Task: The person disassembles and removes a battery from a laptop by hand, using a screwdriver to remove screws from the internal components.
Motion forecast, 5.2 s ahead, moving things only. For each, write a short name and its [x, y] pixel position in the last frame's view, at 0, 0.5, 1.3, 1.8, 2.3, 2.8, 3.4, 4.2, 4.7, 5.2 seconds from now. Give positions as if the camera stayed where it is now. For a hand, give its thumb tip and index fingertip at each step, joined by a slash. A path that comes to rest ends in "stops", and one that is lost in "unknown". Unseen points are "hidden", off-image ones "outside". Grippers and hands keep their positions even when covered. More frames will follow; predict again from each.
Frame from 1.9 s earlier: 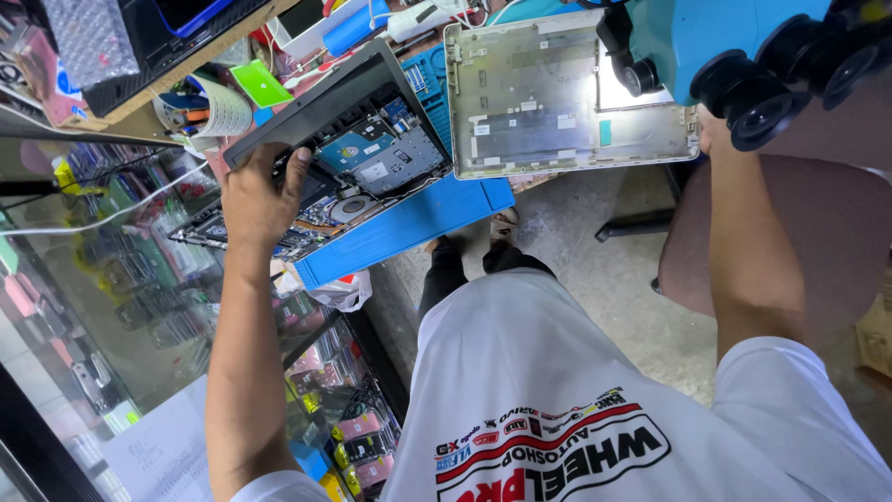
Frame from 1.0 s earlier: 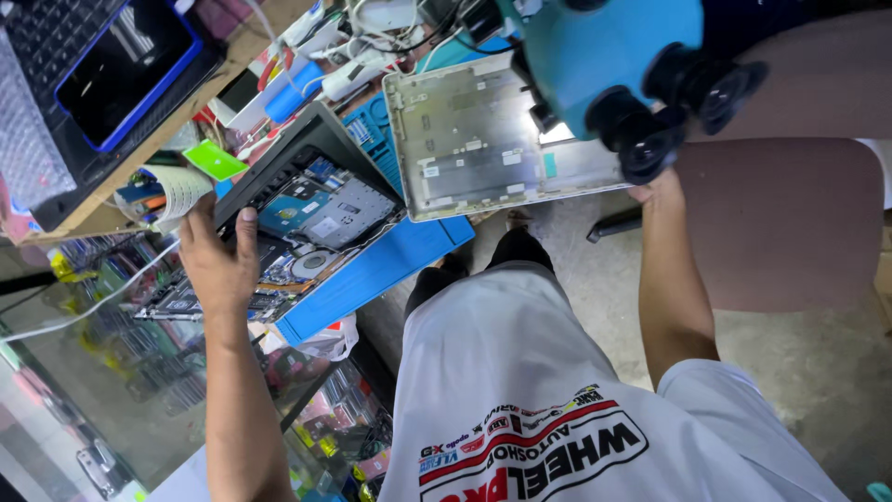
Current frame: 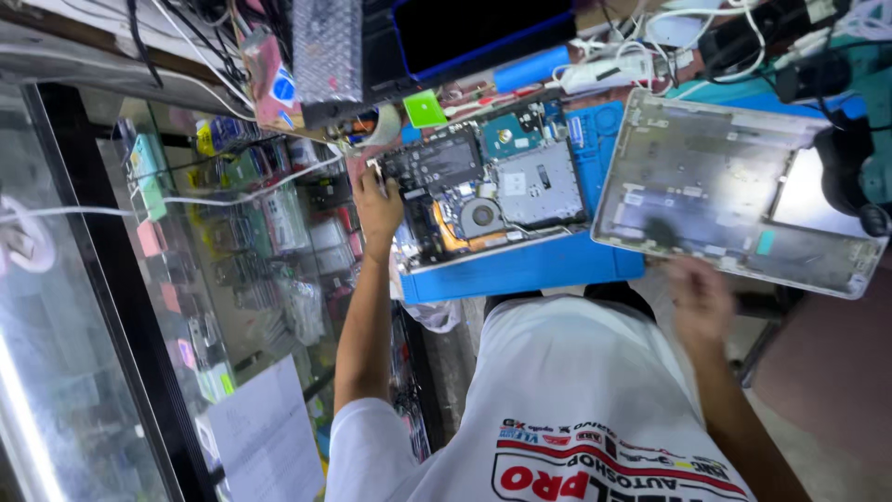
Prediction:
laptop with exposed internals: [485, 185] [493, 192] [498, 206] [493, 217] [491, 222] [491, 211] [460, 196] stops
silver laptop bottom cover: [739, 192] [739, 192] [739, 192] [739, 192] [739, 192] [739, 217] [759, 236] [652, 315] [466, 300] [240, 403]
left hand: [394, 182]/[375, 167] [382, 180]/[361, 163] [387, 180]/[364, 172] [386, 184]/[369, 174] [396, 186]/[362, 184] [417, 189]/[383, 163] [551, 201]/[544, 177] [599, 289]/[605, 279] [375, 370]/[383, 351] outside/[196, 482]
right hand: [675, 273]/[680, 263] [437, 120]/[438, 112] [481, 116]/[487, 109] [499, 118]/[500, 108] [578, 176]/[587, 165] [698, 271]/[700, 271] [786, 282]/[795, 274] unknown

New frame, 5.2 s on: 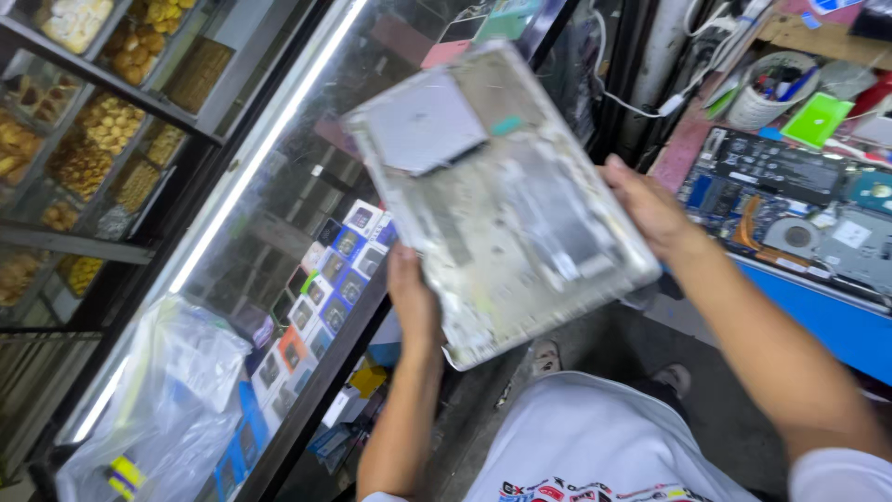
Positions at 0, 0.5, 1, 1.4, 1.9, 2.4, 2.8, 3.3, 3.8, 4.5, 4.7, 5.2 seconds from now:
laptop with exposed internals: [801, 209] [801, 209] outside outside outside outside outside outside outside outside outside outside
silver laptop bottom cover: [499, 202] [384, 63] [428, 25] stops
metal tweezers: hidden hidden hidden hidden hidden outside outside outside [891, 152] hidden hidden hidden
left hand: [408, 247]/[418, 232] [337, 125]/[344, 106] [294, 126]/[287, 124] [725, 135]/[696, 111] [742, 106]/[700, 115] [720, 130]/[689, 138] [734, 148]/[716, 159] [834, 160]/[848, 151] [837, 163]/[843, 154] outside outside [891, 145]/[825, 156]
right hand: [613, 166]/[578, 178] [819, 265]/[807, 255] outside outside outside outside outside outside outside outside outside outside

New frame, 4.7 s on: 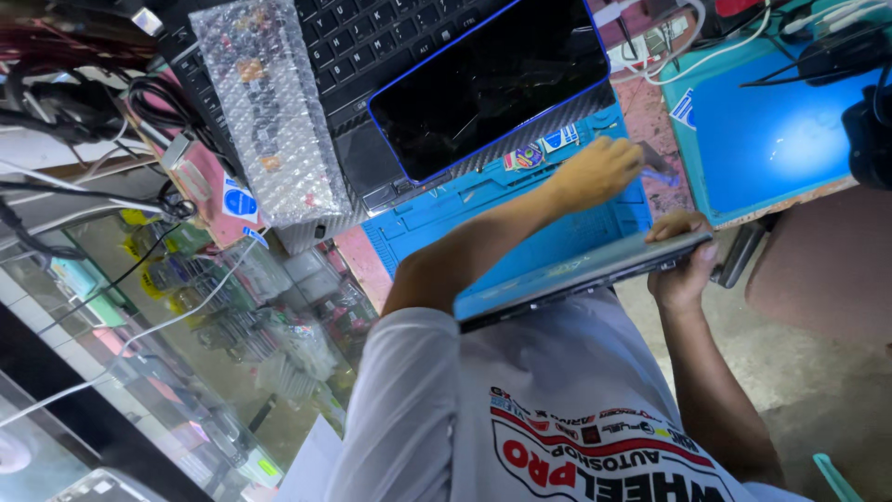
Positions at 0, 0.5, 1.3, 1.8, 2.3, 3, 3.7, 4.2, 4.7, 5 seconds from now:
laptop with exposed internals: [571, 279] [525, 236] [518, 245] [577, 278] [511, 295] [502, 269] [496, 271] [484, 267] [502, 256] [503, 249]
small blue screwdriver: [658, 174] hidden hidden hidden [517, 122] stops
left hand: [624, 181]/[632, 168] [473, 189]/[455, 202] [469, 180]/[461, 200] [484, 293]/[515, 285] [531, 324]/[551, 308] [549, 305]/[573, 304] [391, 233]/[392, 234] [392, 231]/[394, 229] [419, 291]/[403, 281] [431, 290]/[412, 283]
right hand: [712, 254]/[669, 236] [654, 136]/[636, 131] [571, 290]/[534, 291] [671, 245]/[640, 226] [483, 221]/[499, 213] [473, 219]/[462, 205] [421, 250]/[409, 235] [434, 240]/[420, 216] [622, 232]/[628, 212] [612, 234]/[625, 214]

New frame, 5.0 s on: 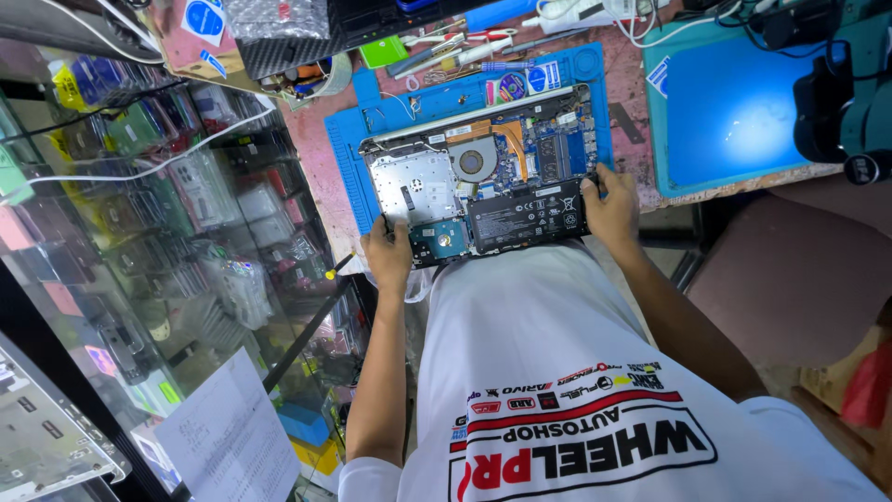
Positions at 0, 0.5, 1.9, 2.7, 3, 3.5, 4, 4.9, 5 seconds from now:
small blue screwdriver: [505, 66] [505, 66] [517, 60] [643, 91] [642, 92] [635, 93] [611, 79] [427, 85] [425, 77]
left hand: [401, 224]/[382, 218] [397, 218]/[389, 229] [407, 151]/[392, 131] [517, 136]/[518, 105] [518, 136]/[522, 103] [522, 142]/[519, 104] [387, 129]/[384, 117] [361, 145]/[355, 152] [348, 149]/[349, 153]
right hand: [587, 183]/[600, 165] [596, 179]/[605, 174] [525, 70]/[530, 61] [608, 100]/[622, 99] [605, 105]/[618, 100] [614, 101]/[625, 101] [626, 86]/[633, 77] [408, 109]/[408, 95] [424, 103]/[421, 85]

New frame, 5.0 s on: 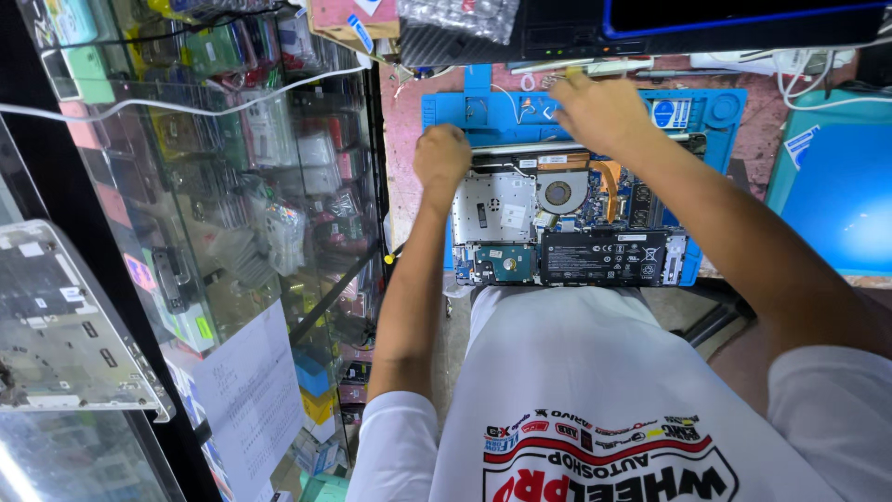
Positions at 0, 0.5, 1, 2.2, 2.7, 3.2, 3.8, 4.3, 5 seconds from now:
small blue screwdriver: [562, 84] [843, 165] [790, 234] [527, 63] [642, 118] [778, 182] [767, 175] [743, 172] [714, 169]
left hand: [457, 134]/[455, 136] [469, 145]/[470, 135] [487, 136]/[470, 132] [489, 127]/[486, 117] [518, 128]/[524, 114] [649, 209]/[669, 178] [648, 208]/[670, 175] [669, 187]/[677, 152] [678, 167]/[685, 151]
right hand: [560, 117]/[565, 97] [836, 178]/[840, 160] [778, 234]/[786, 224] [531, 73]/[539, 65] [678, 95]/[685, 82] [756, 176]/[785, 178] [750, 173]/[777, 174] [744, 167]/[757, 154] [733, 183]/[736, 186]

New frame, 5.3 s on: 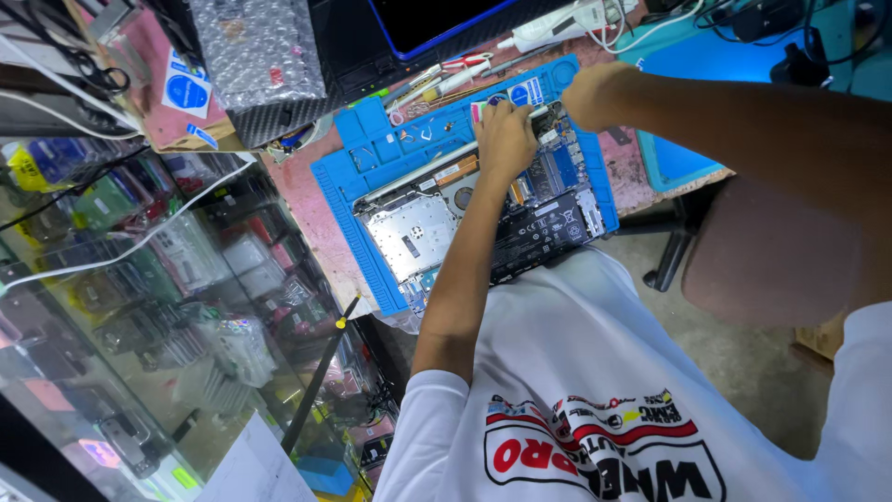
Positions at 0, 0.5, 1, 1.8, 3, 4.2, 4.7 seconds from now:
small blue screwdriver: [572, 116] [586, 126] [582, 113] [573, 89] [570, 95] [573, 97] [641, 110]
left hand: [528, 122]/[532, 112] [533, 123]/[535, 113] [530, 121]/[532, 110] [560, 112]/[559, 102] stops
right hand: [599, 122]/[600, 121] [582, 122]/[597, 137] [608, 125]/[604, 119] [571, 88]/[586, 93] [577, 106]/[572, 81] [587, 113]/[574, 89] [634, 116]/[646, 104]

